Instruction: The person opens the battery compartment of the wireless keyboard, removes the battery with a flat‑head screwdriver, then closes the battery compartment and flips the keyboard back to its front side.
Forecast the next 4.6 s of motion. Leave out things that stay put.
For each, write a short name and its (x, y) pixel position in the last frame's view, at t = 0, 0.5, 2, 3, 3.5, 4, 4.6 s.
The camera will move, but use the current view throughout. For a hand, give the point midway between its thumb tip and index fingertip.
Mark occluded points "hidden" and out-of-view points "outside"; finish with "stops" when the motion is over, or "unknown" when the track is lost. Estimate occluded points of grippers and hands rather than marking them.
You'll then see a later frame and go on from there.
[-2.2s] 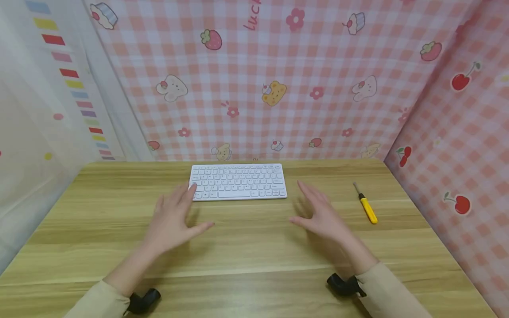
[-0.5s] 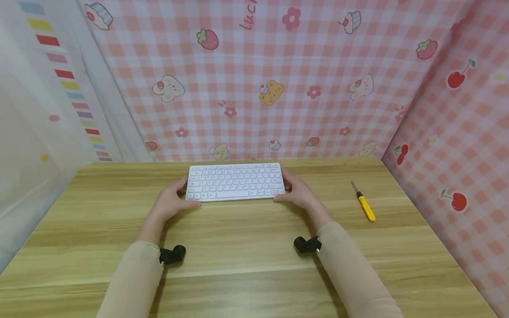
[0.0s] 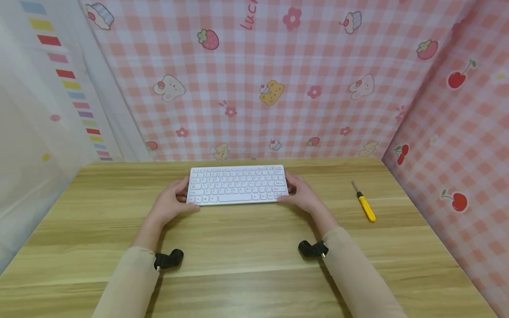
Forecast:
white wireless keyboard: (238, 185) (240, 192) (247, 217) (252, 221) stops
left hand: (196, 189) (196, 195) (197, 220) (202, 220) (235, 207) (272, 212) (296, 217)
right hand: (278, 182) (283, 189) (297, 215) (302, 219) (302, 218) (302, 217) (311, 211)

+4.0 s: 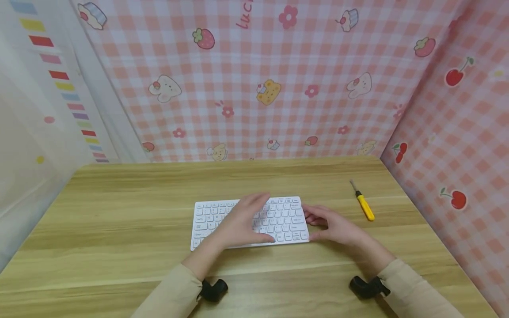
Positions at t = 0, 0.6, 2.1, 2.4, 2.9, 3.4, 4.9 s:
white wireless keyboard: (250, 222) (250, 223) (260, 202) (262, 194) (267, 187) (281, 179) (281, 185)
left hand: (270, 213) (294, 217) (301, 180) (299, 170) (288, 157) (278, 148) (241, 170)
right hand: (301, 217) (310, 211) (310, 200) (302, 200) (300, 199) (295, 199) (319, 193)

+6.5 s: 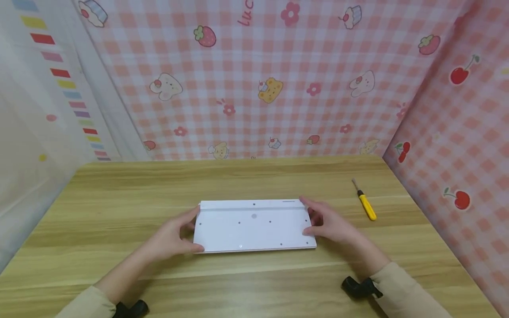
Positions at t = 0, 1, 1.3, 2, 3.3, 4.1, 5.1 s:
left hand: (205, 224) (198, 225) (199, 226) (208, 210) (251, 202) stops
right hand: (298, 211) (292, 213) (292, 212) (295, 209) (282, 204) stops

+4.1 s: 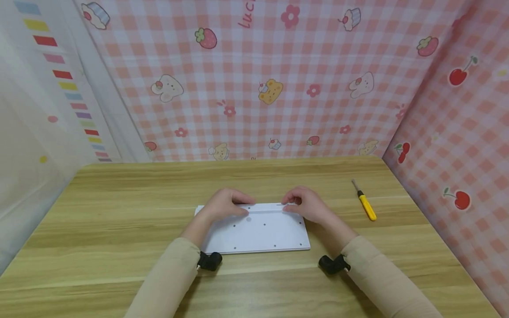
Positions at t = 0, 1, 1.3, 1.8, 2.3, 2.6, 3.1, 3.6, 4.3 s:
small white battery cover: (282, 207) (282, 206) (290, 198) (307, 193) (309, 194) (309, 193) (316, 191) stops
right hand: (281, 204) (282, 203) (289, 194) (306, 189) (308, 190) (308, 189) (315, 187) (322, 184) (353, 188)

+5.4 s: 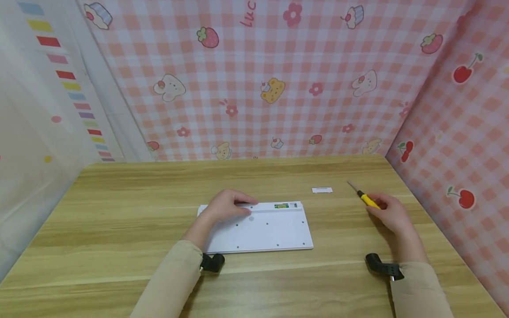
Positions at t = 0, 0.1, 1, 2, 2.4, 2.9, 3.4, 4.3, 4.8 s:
yellow-handled screwdriver: (365, 198) (365, 197) (339, 185) (313, 192) (307, 190) (299, 189) (297, 189) (310, 190) (299, 190)
right hand: (360, 200) (361, 199) (341, 183) (316, 181) (307, 180) (295, 180) (293, 179) (312, 179) (303, 180)

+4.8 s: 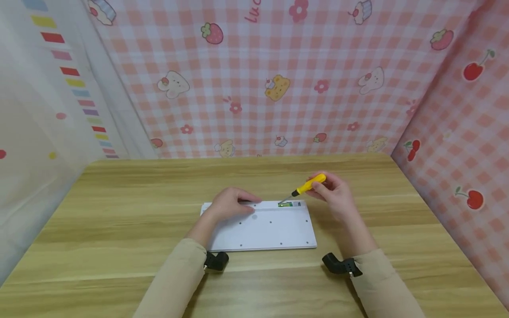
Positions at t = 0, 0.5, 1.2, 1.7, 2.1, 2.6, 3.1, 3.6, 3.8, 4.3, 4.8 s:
yellow-handled screwdriver: (303, 189) (314, 186) (308, 189) (317, 192) stops
right hand: (307, 179) (314, 177) (307, 181) (321, 183) stops

